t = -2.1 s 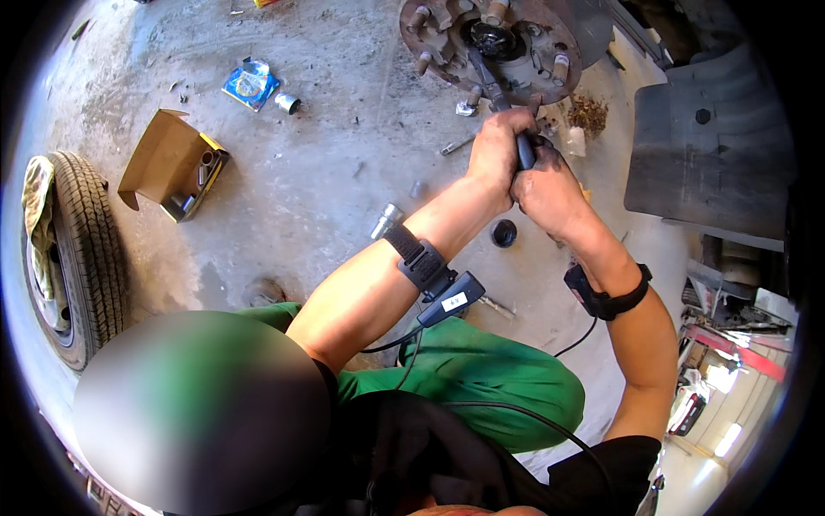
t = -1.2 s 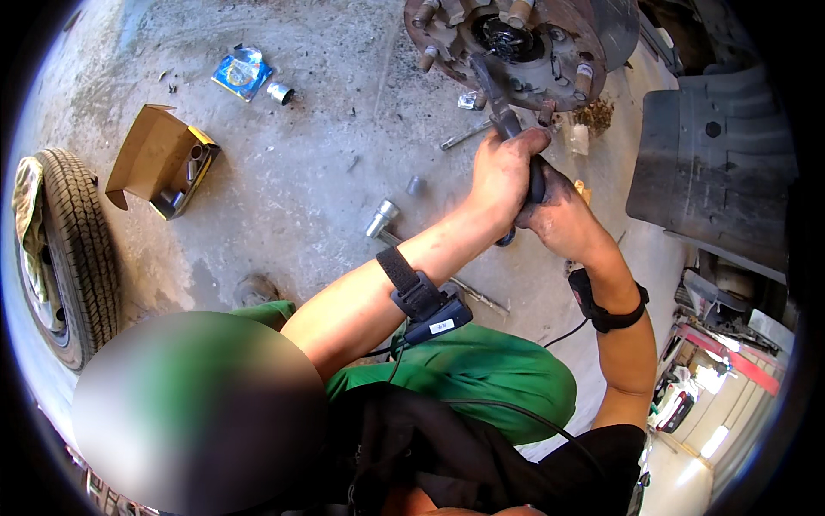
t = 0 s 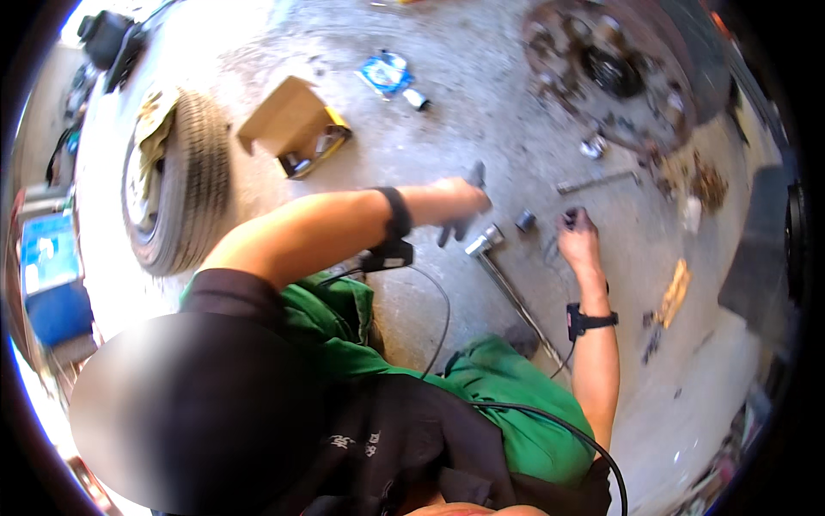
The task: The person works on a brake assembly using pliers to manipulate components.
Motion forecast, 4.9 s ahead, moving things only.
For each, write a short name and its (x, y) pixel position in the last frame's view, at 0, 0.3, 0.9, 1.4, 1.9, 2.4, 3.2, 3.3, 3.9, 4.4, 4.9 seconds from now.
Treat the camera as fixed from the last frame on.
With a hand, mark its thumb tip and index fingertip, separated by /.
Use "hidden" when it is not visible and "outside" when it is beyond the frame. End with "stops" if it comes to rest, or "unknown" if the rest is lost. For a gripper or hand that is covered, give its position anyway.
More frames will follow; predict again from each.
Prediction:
black-handled pliers: (467, 204) (457, 218) (460, 221) (520, 207) (561, 218) (576, 195) (596, 163) (601, 161) (611, 153) (622, 154) (625, 160)
left hand: (487, 209)/(466, 216) (471, 229)/(458, 243) (471, 235)/(457, 240) (514, 213)/(515, 225) (528, 245)/(537, 237) (556, 229)/(561, 226) (615, 173)/(618, 190) (620, 172)/(624, 191) (632, 177)/(638, 185) (639, 172)/(655, 163) (654, 187)/(665, 194)
right hand: (562, 215)/(569, 213) (562, 195)/(576, 198) (561, 179)/(584, 183) (527, 218)/(507, 211) (549, 254)/(543, 238) (569, 260)/(556, 225) (593, 227)/(609, 185) (596, 223)/(612, 183) (612, 219)/(629, 190) (627, 224)/(630, 222) (641, 232)/(636, 231)

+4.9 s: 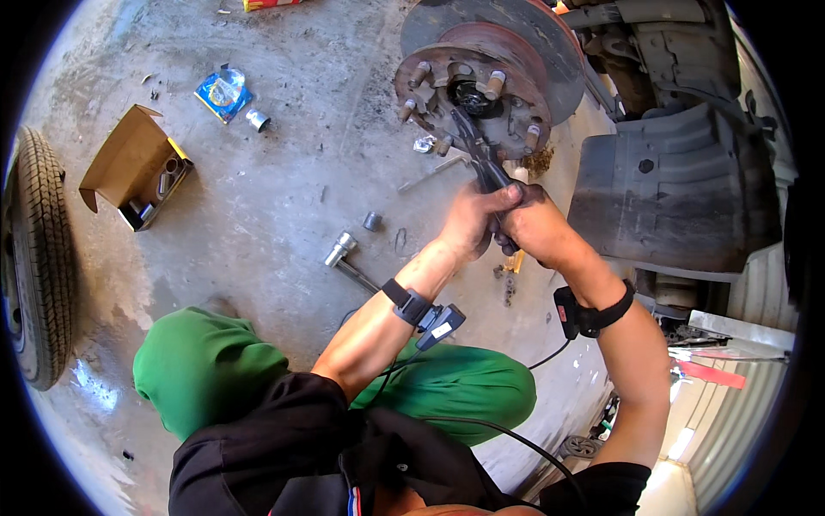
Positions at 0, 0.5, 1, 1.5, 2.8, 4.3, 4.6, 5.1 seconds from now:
black-handled pliers: (485, 165) (488, 171) (441, 193) (308, 198) (470, 184) (465, 188) (448, 198) (430, 216)
left hand: (515, 186)/(520, 187) (526, 187)/(516, 202) (474, 206)/(479, 201) (312, 183)/(315, 185) (476, 196)/(469, 197) (486, 198)/(466, 183) (464, 201)/(459, 189) (395, 194)/(414, 193)
right hand: (502, 217)/(498, 217) (506, 230)/(498, 228) (468, 240)/(463, 212) (421, 228)/(426, 221) (453, 251)/(468, 207) (472, 251)/(475, 201) (451, 258)/(452, 227) (459, 255)/(466, 227)

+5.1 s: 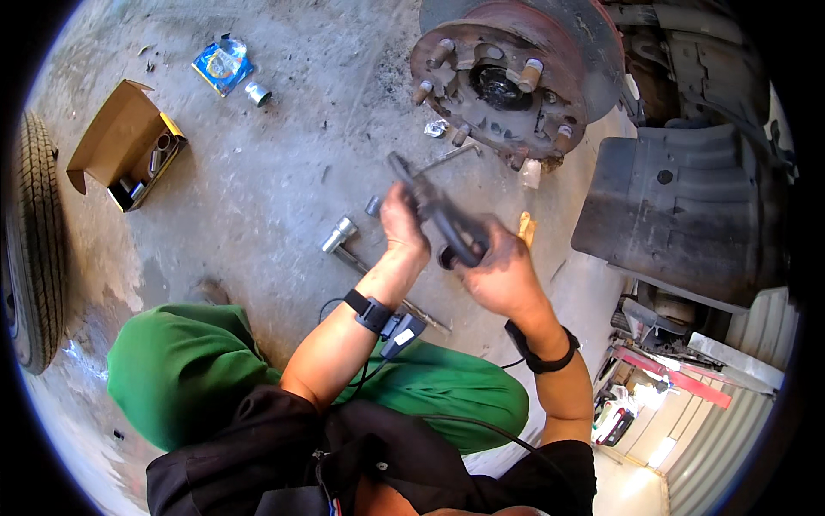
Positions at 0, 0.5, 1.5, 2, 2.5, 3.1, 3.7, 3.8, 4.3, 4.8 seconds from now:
black-handled pliers: (434, 206) (458, 200) (461, 171) (476, 169) (484, 157) (478, 163) (459, 155) (464, 158) (465, 165) (513, 191)
left hand: (398, 180)/(419, 180) (379, 167)/(393, 173) (530, 59)/(529, 37) (514, 64)/(510, 45) (512, 72)/(516, 45) (551, 78)/(584, 53) (489, 197)/(451, 189) (492, 181)/(484, 186) (476, 180)/(473, 172) (486, 192)/(480, 164)
right hand: (463, 253)/(473, 222) (472, 253)/(488, 216) (473, 229)/(482, 199) (471, 227)/(462, 210) (480, 219)/(479, 204) (471, 225)/(456, 206) (450, 234)/(455, 240) (452, 236)/(466, 244) (465, 254)/(468, 266) (555, 230)/(526, 252)

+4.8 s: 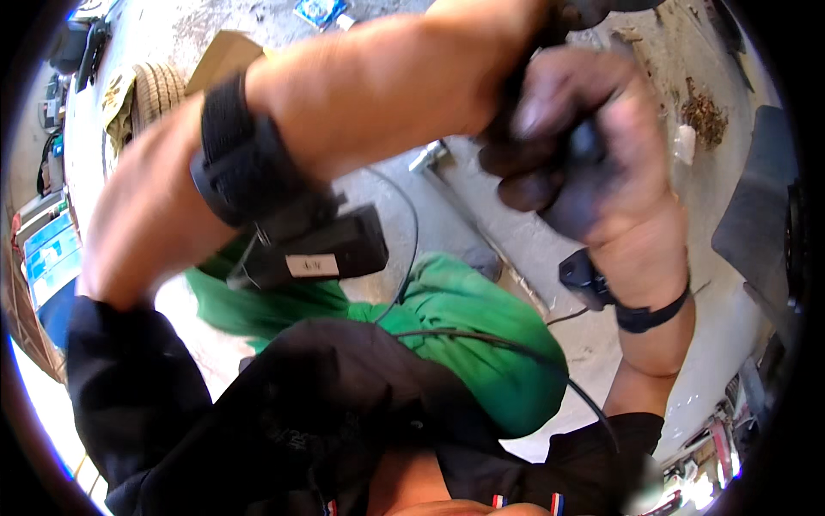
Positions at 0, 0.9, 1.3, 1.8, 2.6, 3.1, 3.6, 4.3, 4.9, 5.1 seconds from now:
black-handled pliers: (535, 64) (517, 72) (518, 49) (520, 59) (386, 117) (380, 141) (369, 128) stops
L-shaped chrome socket wrench: (577, 91) (577, 91) (577, 91) (577, 91) (566, 97) (565, 127) (492, 84) (522, 51) (560, 47) (468, 145)
left hand: (525, 84)/(533, 59) (513, 40)/(513, 105) (516, 17)/(528, 76) (522, 32)/(530, 75) (397, 97)/(396, 107) (385, 135)/(361, 124) (391, 122)/(356, 107) (396, 135)/(370, 109) stops
right hand: (558, 87)/(527, 142) (557, 207)/(504, 106) (528, 188)/(498, 70) (532, 204)/(512, 98) (543, 101)/(557, 118) (559, 152)/(557, 162) (534, 164)/(537, 178) (564, 166)/(576, 182) (608, 168)/(617, 186) (559, 205)/(574, 218)

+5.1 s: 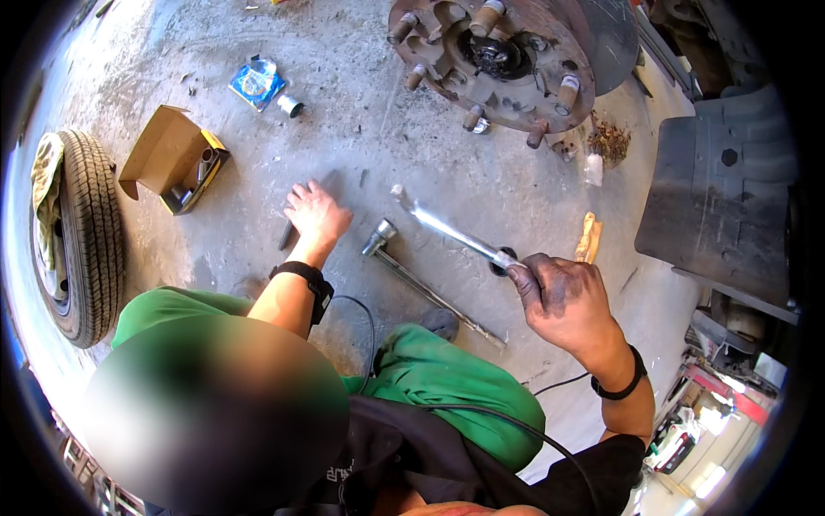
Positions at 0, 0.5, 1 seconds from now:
L-shaped chrome socket wrench: (455, 233) (484, 196) (515, 152)
right hand: (525, 263)/(537, 269) (547, 242)/(559, 254) (553, 225)/(565, 240)

